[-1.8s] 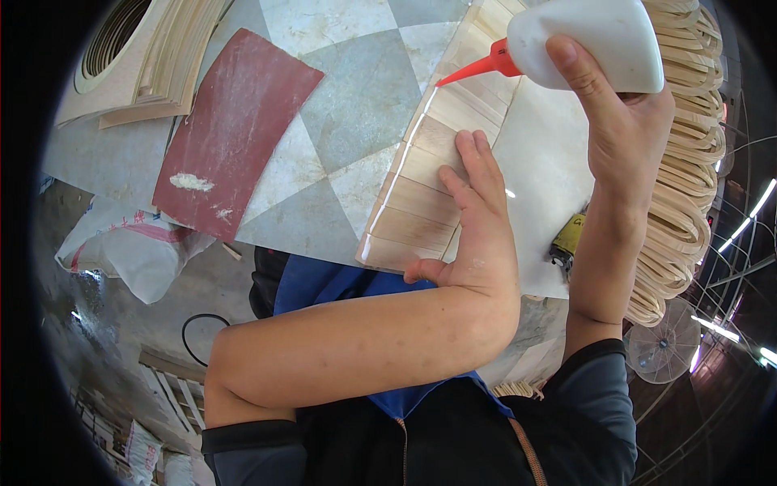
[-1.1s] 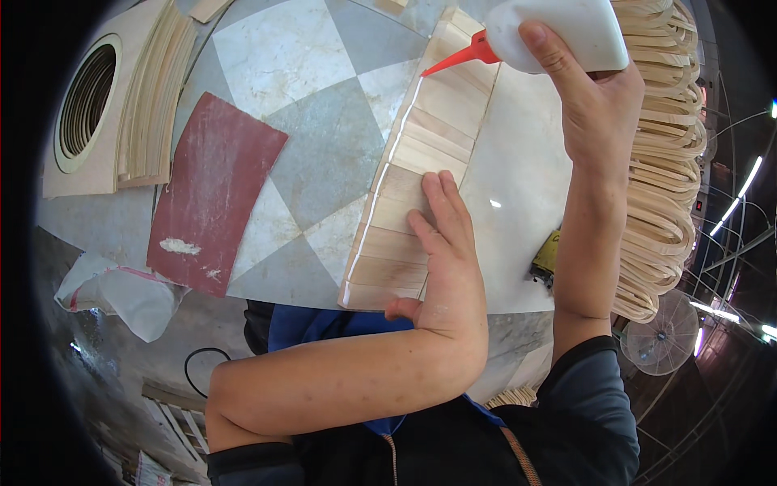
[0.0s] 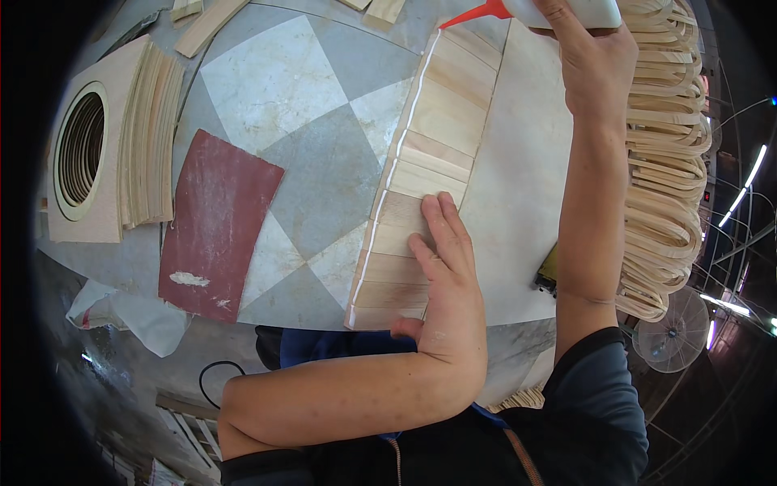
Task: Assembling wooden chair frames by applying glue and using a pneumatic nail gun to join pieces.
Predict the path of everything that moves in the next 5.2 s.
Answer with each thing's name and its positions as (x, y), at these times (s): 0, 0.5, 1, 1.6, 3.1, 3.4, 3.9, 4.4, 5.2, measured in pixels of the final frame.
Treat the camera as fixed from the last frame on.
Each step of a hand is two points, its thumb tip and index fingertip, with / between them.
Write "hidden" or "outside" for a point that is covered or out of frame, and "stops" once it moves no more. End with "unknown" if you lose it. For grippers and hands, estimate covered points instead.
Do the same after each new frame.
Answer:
white glue bottle with red nozzle: (549, 10) (595, 54) (559, 121) (553, 106) (544, 154) (541, 173) (534, 206) (525, 238) (517, 290)
left hand: (382, 317)/(435, 229) (414, 274)/(427, 226) (405, 267)/(425, 216) (402, 265)/(424, 215) (401, 258)/(425, 210) (370, 271)/(428, 212) (356, 285)/(423, 214) (363, 284)/(427, 218) (359, 297)/(428, 207)
right hand: outside (602, 34)/(589, 30) (575, 123)/(550, 119) (565, 103)/(541, 110) (553, 155)/(530, 156) (549, 174)/(528, 171) (539, 208)/(522, 197) (526, 240)/(512, 226) (512, 294)/(499, 273)

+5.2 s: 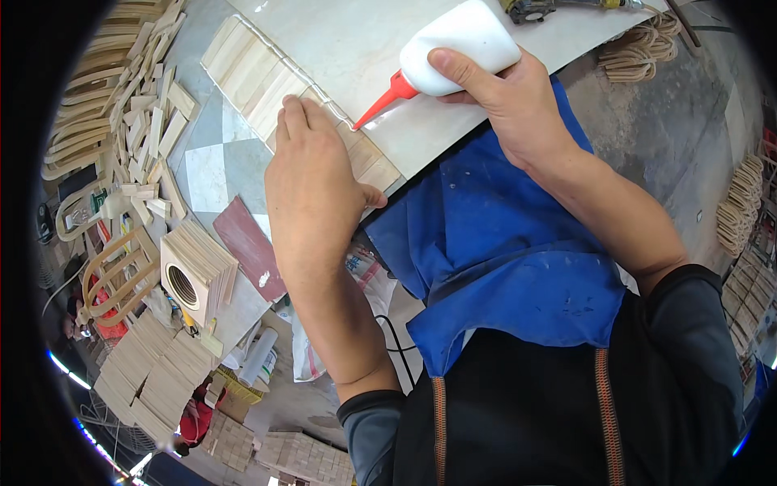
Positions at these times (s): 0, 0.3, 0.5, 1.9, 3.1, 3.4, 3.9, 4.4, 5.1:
white glue bottle with red nozzle: (454, 51) (466, 64) (471, 69) (431, 119) (186, 174) stops
short flat wooden slat: (388, 186) (388, 186) (388, 186) (388, 186) (388, 186) (388, 186) (388, 186) (359, 180) (436, 126)
right hand: (435, 64)/(443, 57) (449, 75)/(453, 65) (453, 82)/(455, 69) (435, 99)/(402, 135) (587, 17)/outside unknown

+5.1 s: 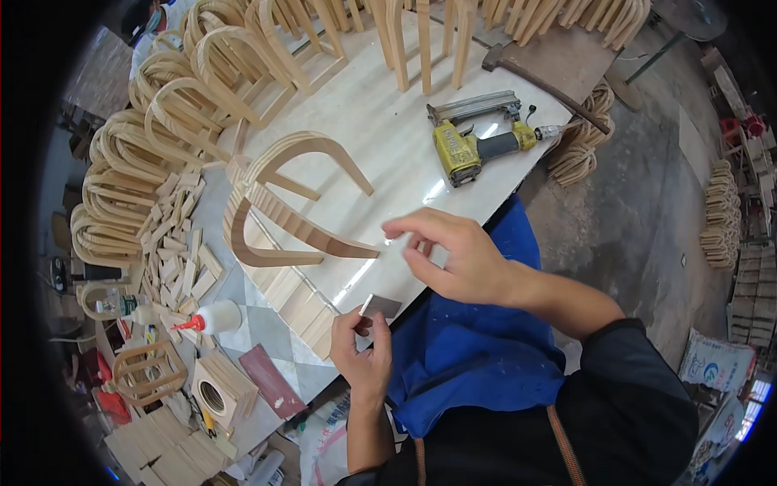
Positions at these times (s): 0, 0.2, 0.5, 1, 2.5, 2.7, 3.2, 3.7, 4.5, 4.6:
yellow pneumatic nail gun: (471, 142) (471, 142) (471, 142) (471, 142) hidden hidden hidden hidden (462, 250) (461, 250)
four-legged bentwood arch frame: (282, 198) (282, 198) (282, 198) (284, 214) (288, 231) (286, 232) (276, 230) (280, 232) (285, 237) (286, 237)
short flat wooden slat: (380, 307) (405, 292) (420, 286) (411, 231) (382, 256) (380, 259) (376, 262) (378, 236) stops
left hand: (377, 319)/(366, 309) (400, 306)/(391, 296) (420, 297)/(407, 281) (388, 269)/(375, 253) (381, 277)/(366, 258) (379, 278)/(364, 259) (374, 277)/(360, 260) (379, 272)/(370, 258) stops
right hand: (405, 259)/(391, 233) (432, 303)/(411, 281) (438, 282)/(421, 272) (430, 224)/(414, 215) (391, 241)/(390, 243) (392, 243)/(386, 244) (397, 249)/(388, 248) (471, 165)/(453, 146) (454, 258)/(447, 277) (452, 260)/(446, 278)

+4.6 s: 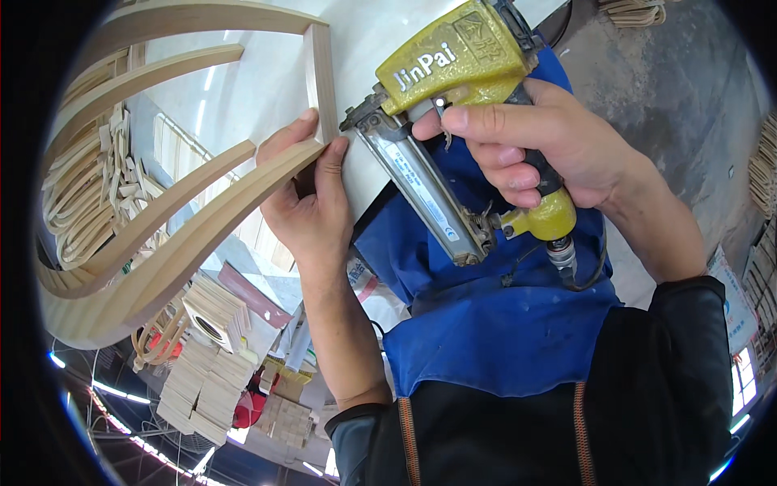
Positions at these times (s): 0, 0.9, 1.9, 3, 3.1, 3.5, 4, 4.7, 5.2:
yellow pneumatic nail gun: (467, 106) (461, 109) (493, 55) (438, 73) (435, 74) (439, 72) (444, 57) (430, 18) outside
four-legged bentwood arch frame: (158, 166) (154, 174) (149, 163) (157, 149) (157, 142) (157, 132) (150, 122) (127, 169) (131, 181)
short flat wooden slat: (321, 83) (320, 88) (322, 91) (325, 90) (325, 86) (329, 79) (327, 76) (323, 79) (295, 109)
left hand: (336, 145)/(311, 124) (337, 147)/(313, 130) (290, 106)/(266, 67) (301, 65)/(286, 36) (301, 63)/(289, 37) (304, 62)/(292, 33) (304, 64)/(292, 35) (291, 252)/(260, 222) (301, 256)/(281, 242)
right hand: (449, 122)/(442, 155) (441, 132)/(437, 163) (507, 27)/outside (484, 47)/(469, 34) (487, 43)/(474, 31) (463, 28)/(457, 20) outside (320, 8)/(310, 3) (237, 51)/(229, 38)

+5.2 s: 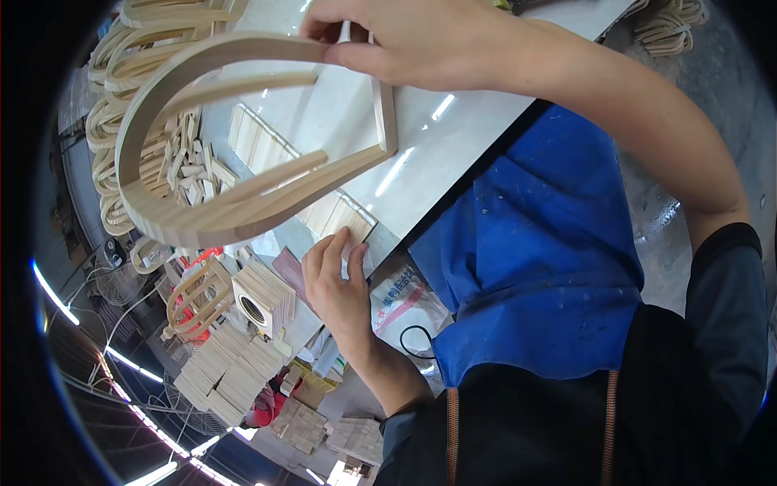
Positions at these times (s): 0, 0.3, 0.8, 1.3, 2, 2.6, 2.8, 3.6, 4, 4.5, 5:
yellow pneumatic nail gun: (486, 25) (480, 7) (480, 7) (480, 7) (480, 7) (480, 7) (480, 7) (480, 7) (480, 7) (572, 55) (504, 111)
four-legged bentwood arch frame: (237, 136) (226, 70) (229, 83) (230, 89) (248, 101) (261, 111) (264, 112) (259, 103) (239, 109) (240, 115) (258, 110)
short flat wooden slat: (385, 109) (369, 103) (340, 92) hidden hidden hidden hidden hidden hidden hidden hidden
short flat wooden slat: (352, 228) (360, 228) (438, 167) (448, 115) (418, 94) (393, 119) (395, 121) (401, 68) (399, 83) stops
left hand: (362, 246)/(344, 231) (360, 246)/(352, 230) (441, 194)/(424, 171) (393, 135)/(381, 113) (393, 142)/(387, 122) (402, 140)/(384, 111) (402, 137)/(383, 111) (403, 135)/(391, 113) stops
right hand: (339, 54)/(331, 43) (387, 106)/(369, 81) (471, 163)/(447, 133) (472, 124)/(452, 107) (424, 104)/(419, 92) (409, 94)/(409, 89) (401, 97)/(403, 92) (406, 108)/(388, 95) (574, 37)/(553, 10) (565, 103)/(558, 77) (493, 122)/(477, 146)

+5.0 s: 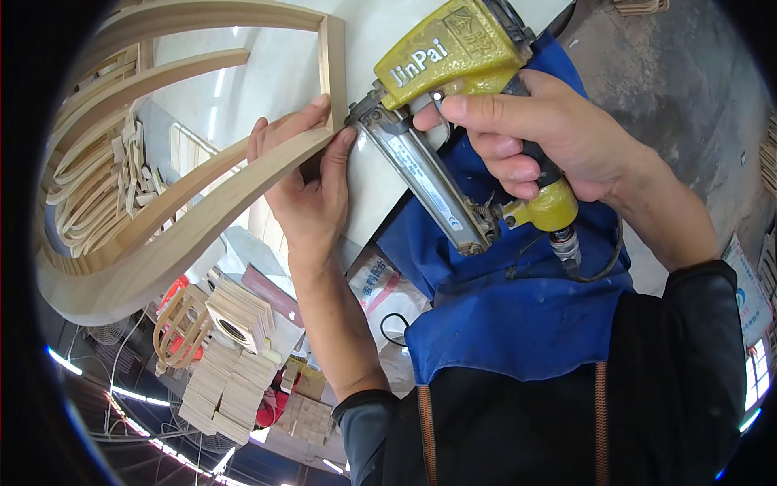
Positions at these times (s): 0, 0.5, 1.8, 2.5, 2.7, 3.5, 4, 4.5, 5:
yellow pneumatic nail gun: (465, 97) (464, 95) (547, 53) (458, 81) (459, 80) (457, 84) (459, 79) (464, 76) (466, 73)
four-legged bentwood arch frame: (164, 158) (169, 161) (154, 136) (160, 169) (159, 167) (165, 155) (164, 149) (162, 152) (162, 156)
short flat wooden slat: (333, 73) (334, 72) (338, 74) (332, 84) stops
left hand: (349, 131)/(329, 108) (345, 131)/(327, 110) (330, 152)/(308, 113) (320, 51)/(308, 15) (312, 58)/(305, 27) (308, 58)/(302, 30) (313, 52)/(312, 25) stops
right hand: (451, 111)/(435, 138) (449, 107)/(436, 137) (544, 93)/(522, 25) (478, 56)/(444, 28) (472, 57)/(441, 32) (468, 58)/(445, 35) (478, 50)/(460, 33) (478, 44)/(466, 29) (472, 32)/(476, 27)

